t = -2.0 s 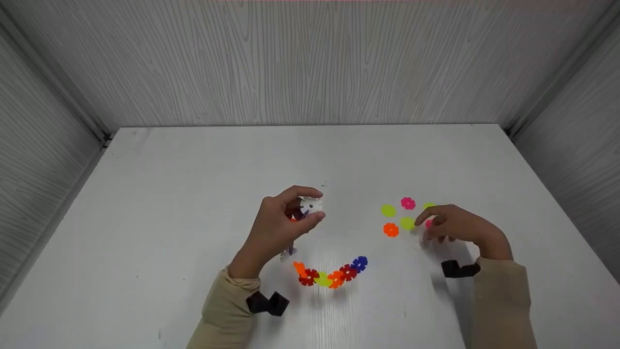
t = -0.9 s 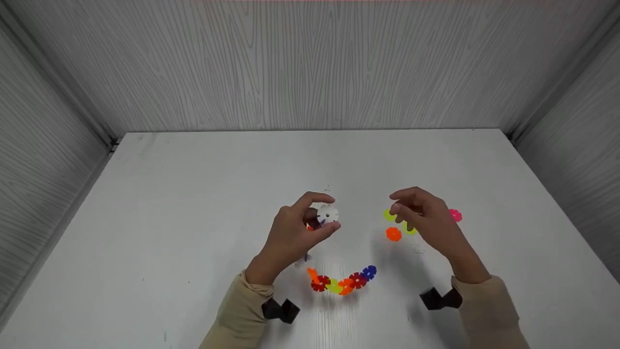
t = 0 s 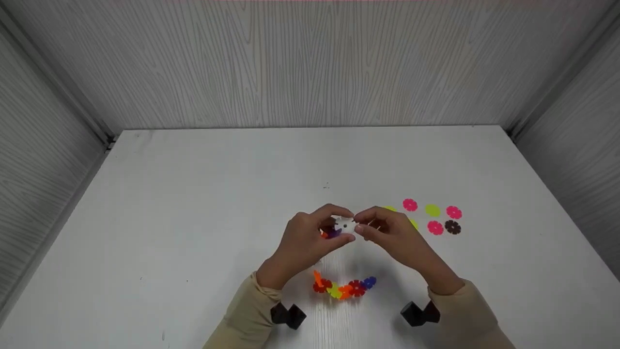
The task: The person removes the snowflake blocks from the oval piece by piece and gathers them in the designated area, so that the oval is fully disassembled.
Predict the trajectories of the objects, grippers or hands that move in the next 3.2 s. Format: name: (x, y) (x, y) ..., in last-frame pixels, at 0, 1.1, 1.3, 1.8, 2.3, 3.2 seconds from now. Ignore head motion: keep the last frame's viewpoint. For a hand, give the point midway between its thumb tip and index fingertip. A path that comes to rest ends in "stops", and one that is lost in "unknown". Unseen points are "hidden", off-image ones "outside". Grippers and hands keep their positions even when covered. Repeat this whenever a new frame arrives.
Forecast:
multicolored chain of snowflake blocks: (319, 277) (321, 256) (321, 258) (312, 261) (313, 263) (310, 267)
white snowflake block: (345, 226) (365, 209) (365, 209) (363, 215) stops
purple snowflake block: (335, 233) (352, 215) (351, 215) (348, 215) (347, 217) (345, 221)
orange snowflake block: (325, 234) (334, 217) (333, 217) (331, 211) (329, 215) (328, 219)
left hand: (349, 224) (343, 214) (342, 213) (339, 208) (340, 211) (343, 219)
right hand: (350, 222) (367, 209) (367, 207) (359, 208) stops

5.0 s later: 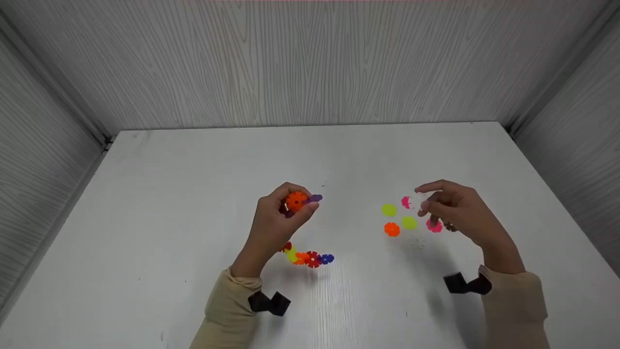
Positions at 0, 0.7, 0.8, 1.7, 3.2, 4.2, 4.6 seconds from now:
white snowflake block: (416, 202) (432, 206) (434, 208) (444, 225) (441, 243) stops
purple snowflake block: (314, 199) (316, 200) (317, 201) (320, 202) (324, 206) stops
orange snowflake block: (296, 202) (300, 202) (299, 203) (302, 204) (307, 207) stops
left hand: (309, 198) (313, 200) (314, 200) (315, 202) (320, 205) stops
right hand: (415, 194) (431, 202) (434, 202) (441, 217) (437, 234) (435, 209) (430, 207)

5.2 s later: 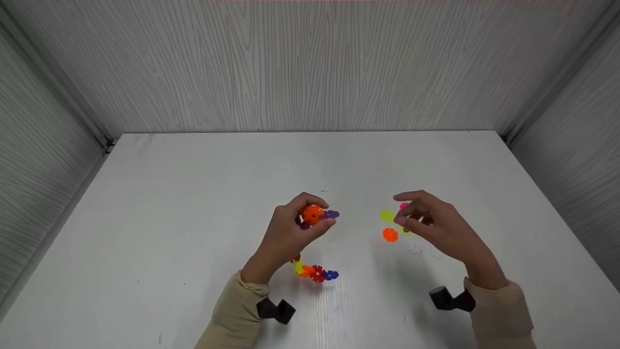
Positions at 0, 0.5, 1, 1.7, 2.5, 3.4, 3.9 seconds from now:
multicolored chain of snowflake blocks: (297, 260) (302, 267) (309, 274) (323, 269) (316, 270) (319, 272) hidden
purple snowflake block: (330, 214) (341, 224) (350, 232) (361, 224) (363, 225) (365, 225) hidden
orange snowflake block: (313, 214) (323, 222) (332, 230) (343, 225) (345, 224) (347, 226) hidden
left hand: (326, 211) (336, 221) (345, 230) (348, 225) stops
right hand: (392, 206) (358, 222) (349, 230) (358, 223) (355, 225) (360, 226) unknown

